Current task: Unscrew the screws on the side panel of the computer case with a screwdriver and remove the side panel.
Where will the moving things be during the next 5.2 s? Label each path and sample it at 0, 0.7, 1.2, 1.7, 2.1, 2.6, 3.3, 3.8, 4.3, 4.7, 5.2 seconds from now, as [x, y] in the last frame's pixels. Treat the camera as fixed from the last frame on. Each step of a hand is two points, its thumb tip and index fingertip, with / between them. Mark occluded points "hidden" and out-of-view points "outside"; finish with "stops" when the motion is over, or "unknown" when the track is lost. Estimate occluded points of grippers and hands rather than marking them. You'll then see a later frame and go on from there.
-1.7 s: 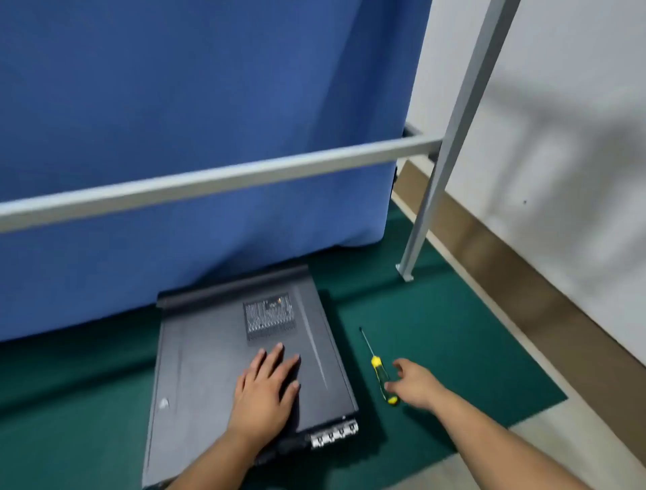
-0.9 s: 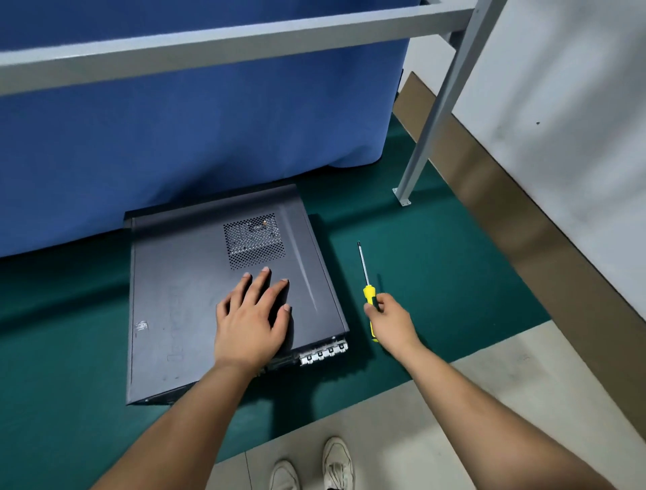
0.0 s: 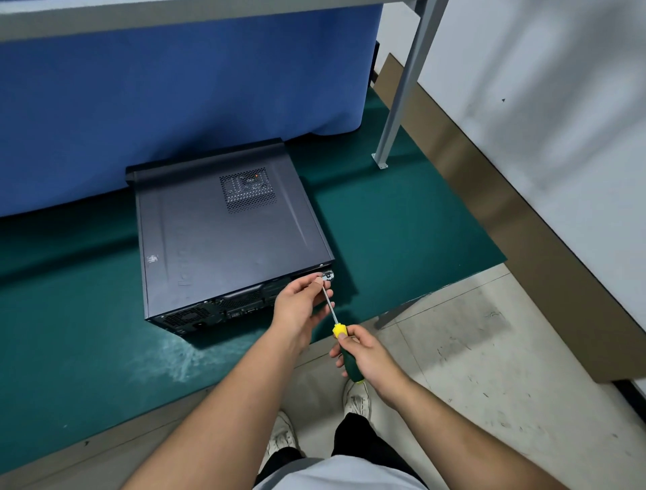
green and yellow screwdriver: [341, 333] [346, 319] [342, 318] [344, 316] [344, 316] [340, 317] [343, 317] stops
left hand: [320, 282]/[323, 278] [324, 274]/[326, 272] [329, 275]/[326, 274] [342, 288]/[331, 287] [337, 290]/[334, 289] [341, 291]/[334, 293] [339, 297]/[339, 295] [341, 297]/[338, 300] [324, 271]/[328, 272] stops
right hand: [340, 336]/[335, 340] [345, 321]/[340, 323] [339, 319]/[340, 327] [336, 319]/[351, 318] [342, 318]/[331, 331] [333, 317]/[334, 330] [347, 318]/[330, 336] [343, 318]/[339, 330] [333, 323]/[339, 329] stops

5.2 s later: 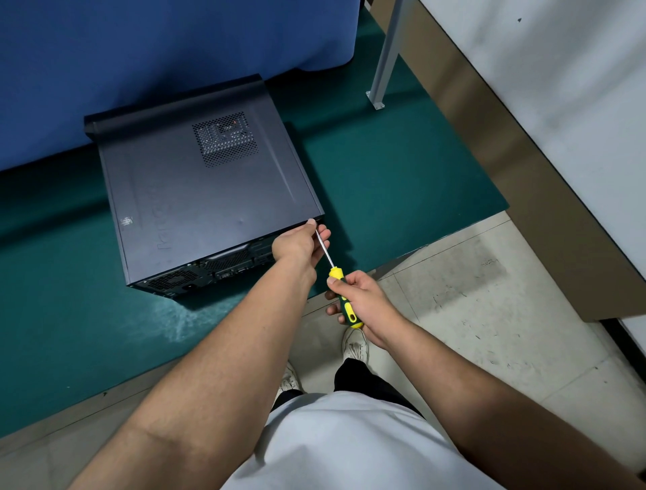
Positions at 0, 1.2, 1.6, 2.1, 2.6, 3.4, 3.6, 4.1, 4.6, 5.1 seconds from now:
green and yellow screwdriver: [337, 275] [296, 189] [322, 146] [364, 83] [358, 94] [335, 129] [305, 181] [227, 303] [224, 324] [218, 322]
small silver screw: [312, 221] [275, 210] hidden hidden hidden [351, 102] stops
left hand: [314, 225]/[319, 228] [268, 209]/[263, 208] [279, 172]/[279, 165] [275, 104]/[277, 97] [273, 106]/[275, 99] [270, 124]/[271, 112] [256, 151]/[262, 143] [186, 256]/[196, 250] [194, 277]/[194, 272] [194, 273]/[193, 269]
right hand: [327, 279]/[335, 285] [270, 204]/[274, 204] [309, 157]/[311, 157] [360, 98]/[356, 101] [361, 100]/[361, 104] [326, 137]/[327, 147] [295, 190]/[294, 204] [222, 307]/[223, 310] [220, 331]/[221, 336] [216, 329]/[212, 334]

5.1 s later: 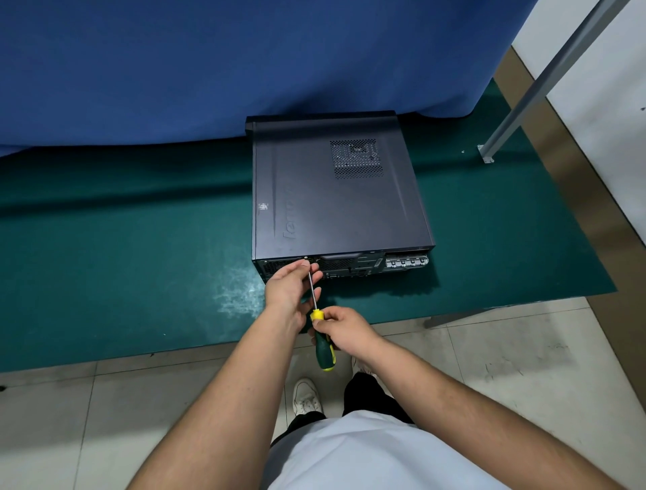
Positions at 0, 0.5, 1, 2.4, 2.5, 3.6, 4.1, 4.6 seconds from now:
left hand: [307, 267]/[307, 262] [309, 265]/[310, 265] [322, 282]/[309, 281] [308, 289]/[315, 282] [320, 286]/[315, 285] [307, 279]/[314, 276] [309, 258]/[311, 262] [304, 249]/[305, 248]
right hand: [313, 322]/[310, 326] [303, 322]/[316, 321] [302, 317]/[325, 309] [302, 324]/[296, 336] [298, 326]/[300, 333] [304, 323]/[290, 334] [302, 328]/[297, 331] [312, 320]/[313, 321]

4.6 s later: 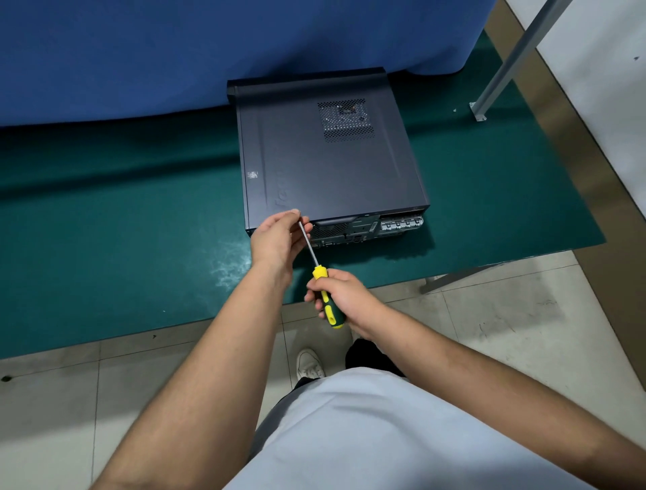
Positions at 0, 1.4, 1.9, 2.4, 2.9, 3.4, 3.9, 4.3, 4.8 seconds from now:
green and yellow screwdriver: [320, 273] [472, 108] [467, 99] [466, 104] [406, 131] [393, 135] stops
small silver screw: [299, 216] hidden hidden hidden [455, 110] stops
left hand: [298, 215]/[298, 215] [411, 126]/[410, 114] [402, 107]/[399, 111] [401, 107]/[398, 111] [397, 98]/[399, 92] [392, 96]/[390, 85] [386, 112]/[388, 98] [331, 202]/[327, 173] [320, 230]/[310, 169]
right hand: [310, 286]/[311, 286] [457, 122]/[457, 121] [461, 101]/[458, 108] [457, 104]/[460, 107] [403, 132]/[405, 137] [404, 139]/[403, 140] [405, 132]/[410, 127] [375, 209]/[374, 166] [364, 226]/[368, 161]

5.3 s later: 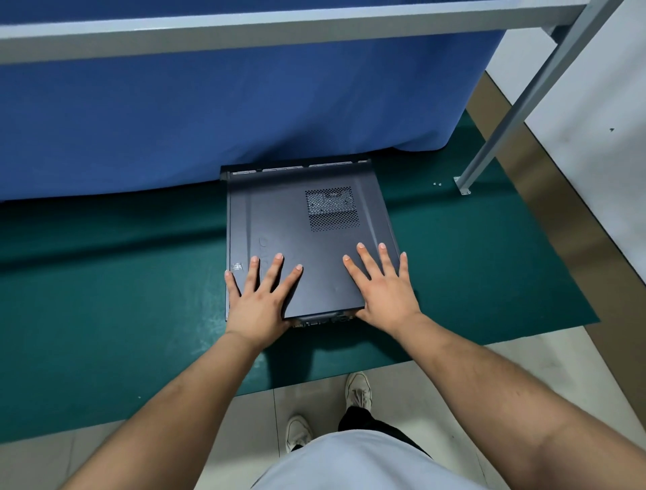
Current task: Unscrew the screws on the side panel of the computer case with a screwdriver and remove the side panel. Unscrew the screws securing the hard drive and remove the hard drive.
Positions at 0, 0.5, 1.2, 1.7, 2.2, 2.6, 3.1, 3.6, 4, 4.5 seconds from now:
dark grey vented side panel: [310, 242] [312, 227] [326, 218] [495, 191] [561, 228] [493, 253] [479, 278] [480, 267] [482, 265] [484, 262]
left hand: [301, 319]/[296, 263] [292, 298]/[289, 246] [299, 297]/[291, 244] [454, 269]/[443, 233] [610, 171]/[580, 194] [495, 258]/[490, 251] [446, 272]/[437, 272] [457, 302]/[453, 287] [438, 331]/[450, 301] [435, 309]/[448, 299]
right hand: [351, 311]/[350, 254] [349, 297]/[359, 229] [422, 240]/[408, 217] [637, 199]/outside [641, 257]/[618, 216] [561, 284]/[555, 281] [558, 310]/[551, 310] [539, 307]/[547, 290] [490, 316]/[494, 296] [486, 310]/[494, 293]

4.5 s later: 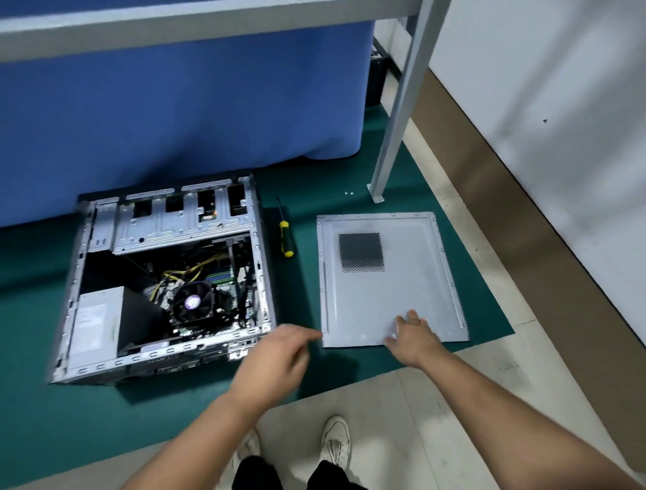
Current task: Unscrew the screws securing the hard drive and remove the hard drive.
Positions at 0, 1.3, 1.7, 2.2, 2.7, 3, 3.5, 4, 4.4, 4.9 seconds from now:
green and yellow screwdriver: [284, 226] [284, 226] [284, 226] [284, 226] [282, 248] [292, 258] [279, 250] [286, 254] [203, 262] [211, 237]
dark grey vented side panel: [389, 277] [376, 273] stops
desktop computer case: [170, 282] [172, 288] [161, 312] [163, 312] [163, 312] [163, 312] [162, 312] [165, 321] stops
left hand: [299, 346]/[319, 331] [74, 306]/[72, 270] [65, 332]/[54, 296] [148, 264]/[153, 239] [151, 264]/[153, 240] [163, 286]/[158, 242] [128, 284]/[174, 233] [159, 297]/[186, 245] [172, 264]/[184, 240] [177, 269]/[182, 263]
right hand: [385, 333]/[399, 311] [263, 289]/[272, 268] [255, 305]/[260, 290] [276, 253]/[272, 238] [296, 269]/[290, 264] [281, 272]/[284, 261] [248, 283]/[261, 265] [242, 292]/[264, 266] [191, 277]/[176, 264] [185, 217]/[203, 195]

